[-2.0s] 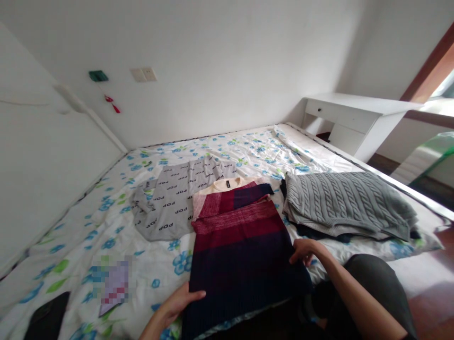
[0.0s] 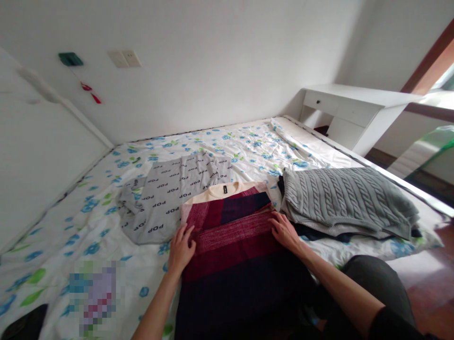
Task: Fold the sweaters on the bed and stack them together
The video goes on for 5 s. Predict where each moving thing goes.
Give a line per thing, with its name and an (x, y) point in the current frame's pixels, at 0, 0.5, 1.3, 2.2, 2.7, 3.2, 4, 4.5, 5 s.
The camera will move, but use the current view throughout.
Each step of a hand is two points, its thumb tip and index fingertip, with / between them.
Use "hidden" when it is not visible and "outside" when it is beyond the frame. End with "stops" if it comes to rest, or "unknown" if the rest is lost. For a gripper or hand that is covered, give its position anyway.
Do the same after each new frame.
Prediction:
left hand: (191, 240)/(193, 226) (199, 244)/(199, 230) (199, 237)/(197, 224) (198, 240)/(196, 225) (184, 231)/(174, 226) (184, 201)/(182, 202) (181, 262)/(181, 255) (172, 272)/(171, 262) (213, 289)/(223, 276)
right hand: (274, 228)/(267, 221) (267, 221)/(265, 208) (252, 205)/(249, 204) (242, 187)/(242, 182) (261, 195)/(266, 190) (255, 184)/(260, 179) (278, 226)/(276, 221) (283, 228)/(279, 222) (263, 273)/(255, 268)

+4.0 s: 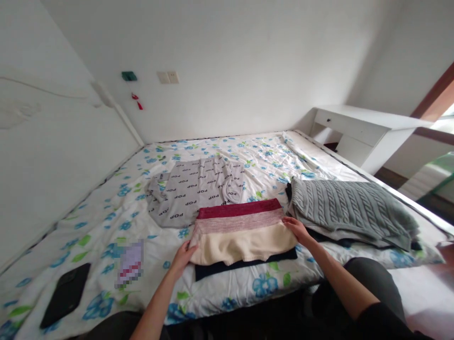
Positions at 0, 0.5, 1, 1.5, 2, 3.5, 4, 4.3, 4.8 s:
burgundy, navy and cream striped sweater: (243, 236) (242, 236) (241, 232) (241, 233) (241, 236) (242, 236) (241, 252) (241, 223) (246, 247)
left hand: (198, 242)/(198, 238) (191, 249)/(190, 241) (224, 267)/(233, 258) (225, 270)/(228, 271) (209, 255)/(210, 251) (198, 252)/(196, 254) (177, 253)/(180, 247) (174, 224)/(179, 218) (192, 265)/(191, 247)
right hand: (283, 222)/(282, 219) (288, 226)/(285, 221) (268, 260)/(261, 255) (270, 259)/(266, 255) (286, 235)/(283, 232) (284, 233)/(290, 239) (299, 224)/(295, 224) (301, 207)/(298, 210) (301, 238)/(299, 227)

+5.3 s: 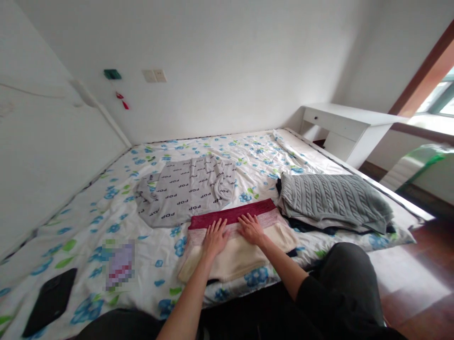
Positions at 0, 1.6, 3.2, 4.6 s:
burgundy, navy and cream striped sweater: (238, 242) (238, 243) (332, 195) (332, 195)
left hand: (227, 229)/(226, 219) (202, 259)/(201, 257) (242, 224)/(239, 218) (173, 232)/(175, 231)
right hand: (240, 227)/(239, 216) (277, 235)/(277, 232) (384, 220)/(387, 219) (275, 240)/(269, 237)

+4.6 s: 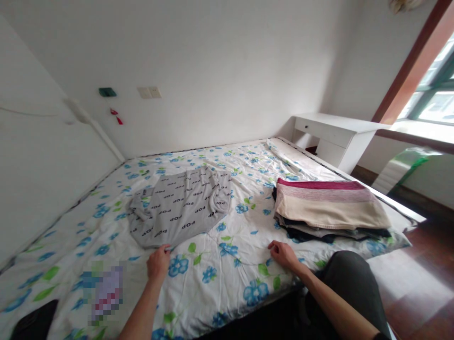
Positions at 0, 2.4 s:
grey POP print sweater: (182, 206) (203, 253)
right hand: (274, 252)/(269, 250) (302, 112)/(301, 109)

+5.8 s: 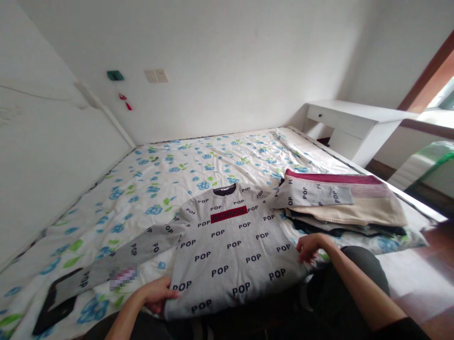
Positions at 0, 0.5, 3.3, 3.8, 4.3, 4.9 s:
right hand: (301, 265)/(306, 258) (279, 214)/(281, 217) (257, 238)/(253, 238) (288, 228)/(284, 225) (286, 227)/(281, 225) (285, 234)/(282, 230)

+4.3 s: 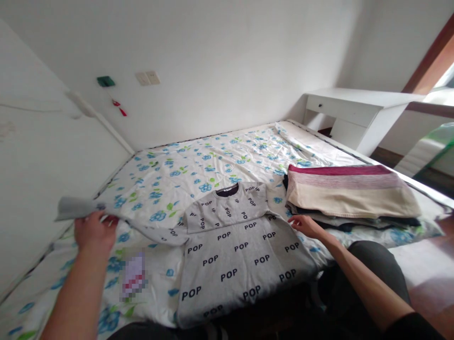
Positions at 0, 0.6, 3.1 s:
left hand: (122, 203)/(110, 195) (201, 243)/(203, 229) (197, 206)/(192, 203)
right hand: (293, 225)/(288, 224) (292, 232)/(288, 229) (258, 189)/(256, 187)

